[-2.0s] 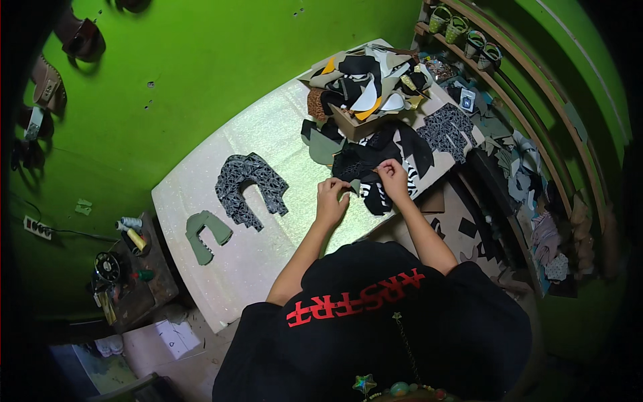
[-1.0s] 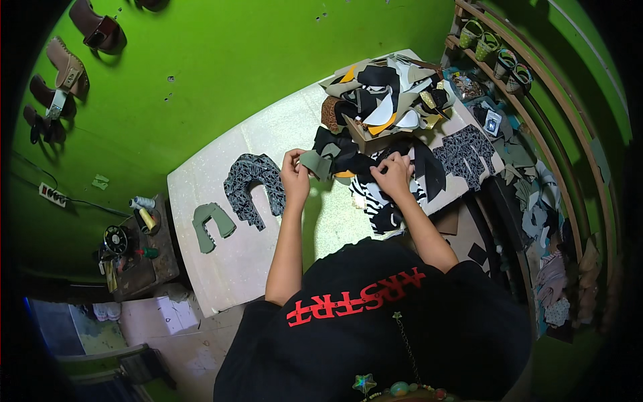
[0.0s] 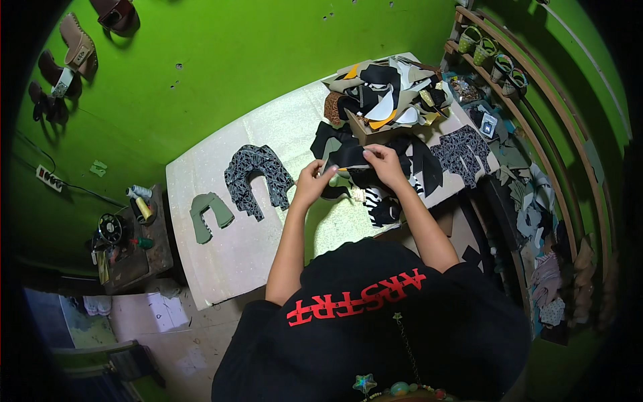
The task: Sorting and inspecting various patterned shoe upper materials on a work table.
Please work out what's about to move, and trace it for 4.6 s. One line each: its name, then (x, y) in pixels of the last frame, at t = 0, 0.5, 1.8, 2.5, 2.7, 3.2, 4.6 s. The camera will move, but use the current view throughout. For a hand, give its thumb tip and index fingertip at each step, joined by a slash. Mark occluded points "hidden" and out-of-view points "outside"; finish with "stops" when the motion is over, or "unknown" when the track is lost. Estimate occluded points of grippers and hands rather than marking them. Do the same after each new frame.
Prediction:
green U-shaped shoe upper: (330, 171) (341, 180) (313, 186) (319, 184) (322, 182) (311, 187) (207, 204)
black fabric piece: (349, 156) (352, 163) (339, 160) (368, 166) (392, 157) (391, 146) (391, 146)
left hand: (335, 169)/(330, 172) (337, 170)/(335, 176) (309, 167)/(309, 178) (312, 166)/(315, 177) (316, 167)/(322, 171) (295, 186)/(294, 168) (207, 225)/(201, 220)
right hand: (363, 154)/(359, 152) (363, 163)/(365, 159) (346, 166)/(340, 156) (366, 146)/(362, 139) (407, 158)/(409, 150) (329, 204)/(327, 174) (223, 201)/(216, 196)

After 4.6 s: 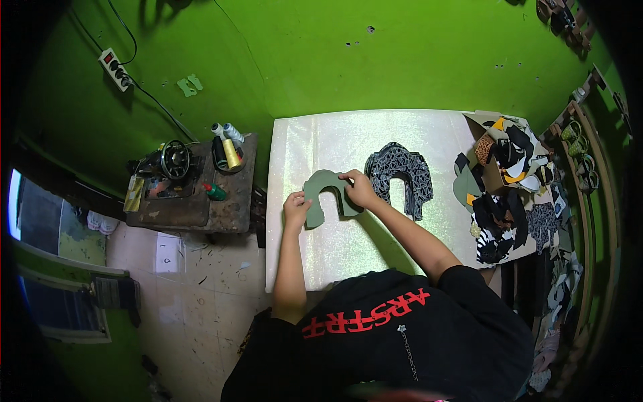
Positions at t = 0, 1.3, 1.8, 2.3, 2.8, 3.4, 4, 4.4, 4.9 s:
green U-shaped shoe upper: (325, 182) (317, 202) stops
green half-moon piece: (464, 186) (467, 182) (463, 179) (436, 188) (368, 193) (323, 180) stops
left hand: (312, 203)/(305, 194) (406, 203)/(406, 195) (439, 209)/(441, 205) (424, 203)/(422, 199) (351, 203)/(347, 198) (308, 192)/(304, 191) (310, 190)/(306, 191) (309, 191)/(304, 187) (364, 196)/(349, 181)
right hand: (347, 186)/(341, 178) (447, 201)/(457, 188) (453, 195)/(459, 185) (427, 198)/(425, 196) (384, 188)/(382, 189) (342, 181)/(343, 172) (340, 180)/(342, 175) (340, 181)/(342, 179) (405, 191)/(404, 189)

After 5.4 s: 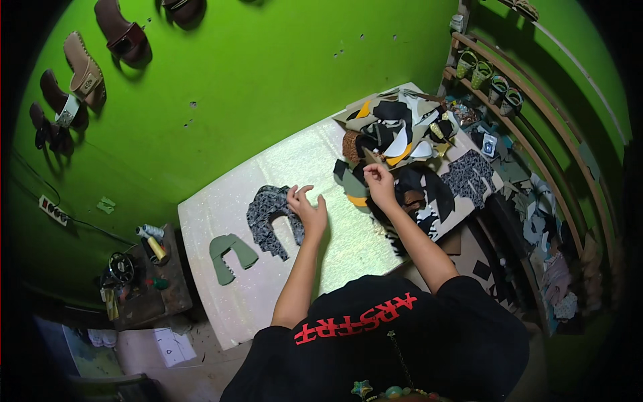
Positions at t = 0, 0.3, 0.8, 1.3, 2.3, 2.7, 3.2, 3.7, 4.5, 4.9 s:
long green and beige piece: hidden hidden hidden hidden (387, 154) (383, 176) (376, 176) (370, 175) (386, 144) (388, 125)
curved green shoe upper: hidden hidden hidden (395, 89) (420, 121) (420, 103) (413, 79) (453, 101) (399, 196) (410, 189)
left hand: (320, 199)/(311, 189) (354, 187)/(348, 178) (357, 178)/(354, 171) (357, 138)/(349, 121) (377, 158)/(377, 158) (374, 166)/(364, 160) (356, 161)/(348, 153) (362, 154)/(351, 151) (377, 127)/(374, 125) (371, 103)/(365, 103)
right hand: (366, 173)/(365, 172) (375, 128)/(374, 120) (372, 134)/(374, 134) (375, 109)/(379, 95) (428, 137)/(427, 131) (420, 109)/(424, 104) (421, 78)/(423, 71) (457, 86)/(459, 77) (415, 208)/(417, 205) (408, 170)/(412, 153)

